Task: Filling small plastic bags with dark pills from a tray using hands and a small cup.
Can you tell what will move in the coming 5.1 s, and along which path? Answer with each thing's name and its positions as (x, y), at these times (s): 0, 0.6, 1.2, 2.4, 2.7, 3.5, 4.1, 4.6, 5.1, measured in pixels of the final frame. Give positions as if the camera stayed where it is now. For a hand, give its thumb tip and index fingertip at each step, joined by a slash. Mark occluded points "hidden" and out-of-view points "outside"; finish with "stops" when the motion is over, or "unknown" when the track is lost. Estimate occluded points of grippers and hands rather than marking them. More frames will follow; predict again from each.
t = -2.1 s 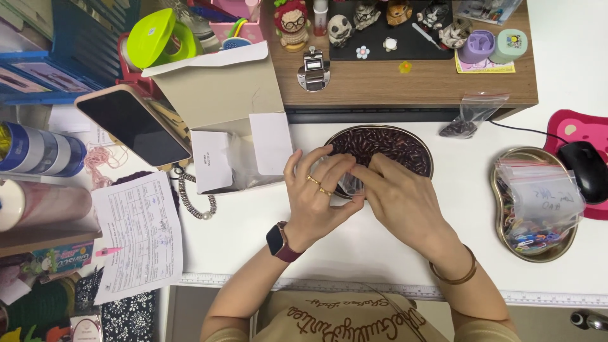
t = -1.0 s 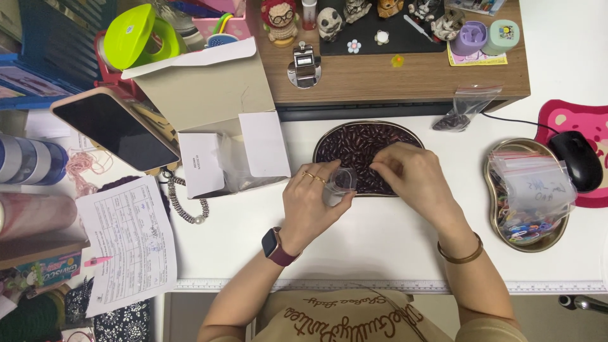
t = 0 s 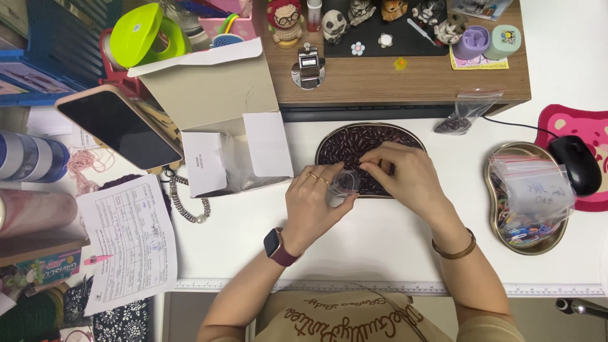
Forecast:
right hand: (369, 165)/(364, 161) (374, 173)/(373, 165) (370, 172)/(367, 165) (366, 169)/(365, 164) (360, 177)/(359, 169) (371, 165)/(372, 159) (354, 153)/(353, 141) (352, 181)/(348, 175) (368, 155)/(368, 140)

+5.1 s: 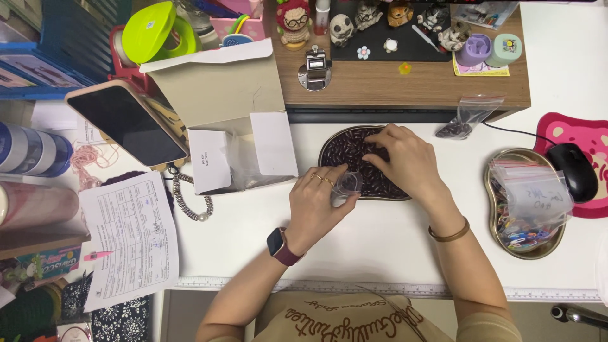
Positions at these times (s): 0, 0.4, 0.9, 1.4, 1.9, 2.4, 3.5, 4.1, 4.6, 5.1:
right hand: (371, 156)/(371, 142) (371, 164)/(373, 157) (357, 180)/(352, 175) (373, 170)/(372, 160) (372, 163)/(369, 158) (372, 169)/(371, 161) (369, 180)/(369, 177) (367, 166)/(368, 163) stops

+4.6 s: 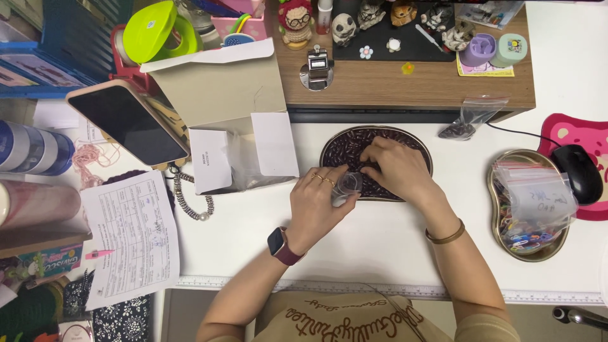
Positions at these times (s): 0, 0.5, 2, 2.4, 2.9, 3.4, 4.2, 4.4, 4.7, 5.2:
right hand: (370, 171)/(369, 164) (366, 169)/(365, 164) (379, 169)/(378, 161) (365, 176)/(362, 173) (371, 167)/(369, 163) (368, 166)/(365, 161) (369, 180)/(368, 168) (372, 170)/(371, 167) (364, 175)/(360, 171) (372, 175)/(369, 167)

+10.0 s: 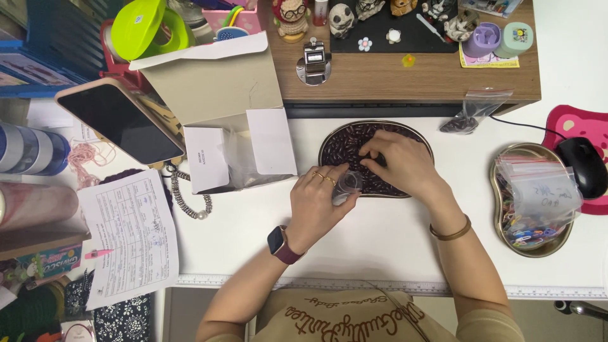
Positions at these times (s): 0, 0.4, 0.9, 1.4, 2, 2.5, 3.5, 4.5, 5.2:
right hand: (369, 163)/(368, 157) (364, 167)/(360, 162) (373, 168)/(371, 157) (372, 162)/(372, 154) (374, 165)/(372, 160) (376, 162)/(376, 153) (374, 161)/(372, 157) (382, 166)/(381, 166) (379, 169)/(377, 165)

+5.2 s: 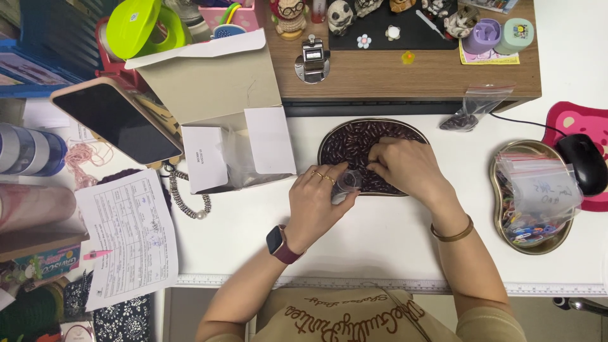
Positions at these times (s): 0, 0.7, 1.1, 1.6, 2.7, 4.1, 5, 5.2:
left hand: (353, 193)/(346, 166) (352, 192)/(345, 166) (352, 191)/(345, 165) (353, 187)/(343, 158) (361, 189)/(338, 154) (352, 189)/(346, 160) stops
right hand: (379, 167)/(377, 163) (372, 169)/(369, 163) (370, 170)/(367, 165) (373, 175)/(372, 169) (356, 169)/(351, 168) (389, 171)/(390, 163) (384, 166)/(382, 160) (370, 173)/(367, 166)

